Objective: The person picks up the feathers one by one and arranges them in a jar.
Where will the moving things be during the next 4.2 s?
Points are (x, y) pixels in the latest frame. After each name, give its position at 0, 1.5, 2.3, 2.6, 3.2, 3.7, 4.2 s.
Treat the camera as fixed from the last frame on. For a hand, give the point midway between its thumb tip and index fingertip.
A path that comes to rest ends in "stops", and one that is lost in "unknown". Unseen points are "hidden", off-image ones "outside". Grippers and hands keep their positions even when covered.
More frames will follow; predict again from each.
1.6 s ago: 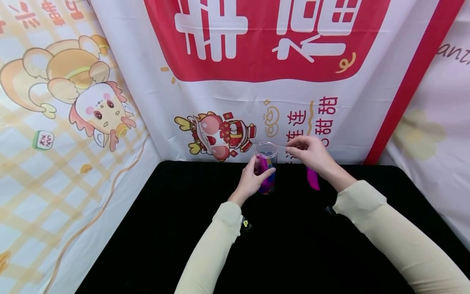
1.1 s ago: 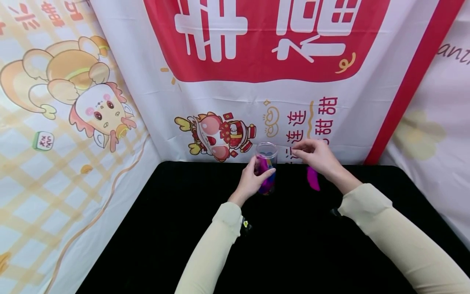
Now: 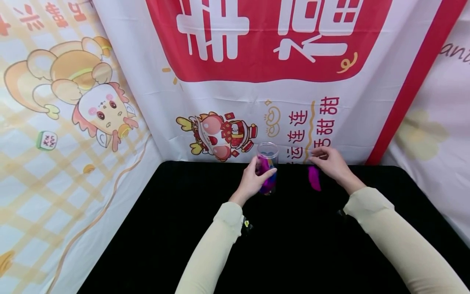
right hand: (306, 155) (318, 165) (312, 172) stops

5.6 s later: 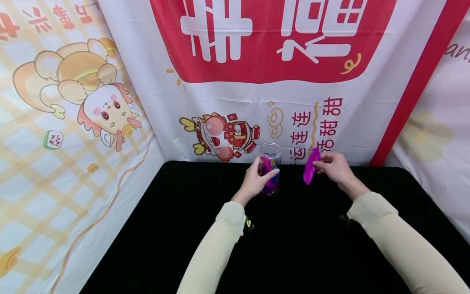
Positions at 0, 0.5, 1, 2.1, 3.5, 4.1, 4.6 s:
magenta feather: (311, 167) (308, 162) (305, 156) (294, 144) (279, 139) (278, 137) (274, 146)
right hand: (310, 162) (307, 158) (304, 151) (294, 140) (279, 134) (277, 134) (272, 143)

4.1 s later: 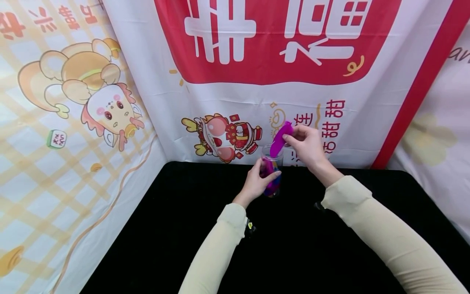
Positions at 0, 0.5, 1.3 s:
magenta feather: (281, 139) (277, 147) (275, 152)
right hand: (279, 135) (275, 144) (274, 146)

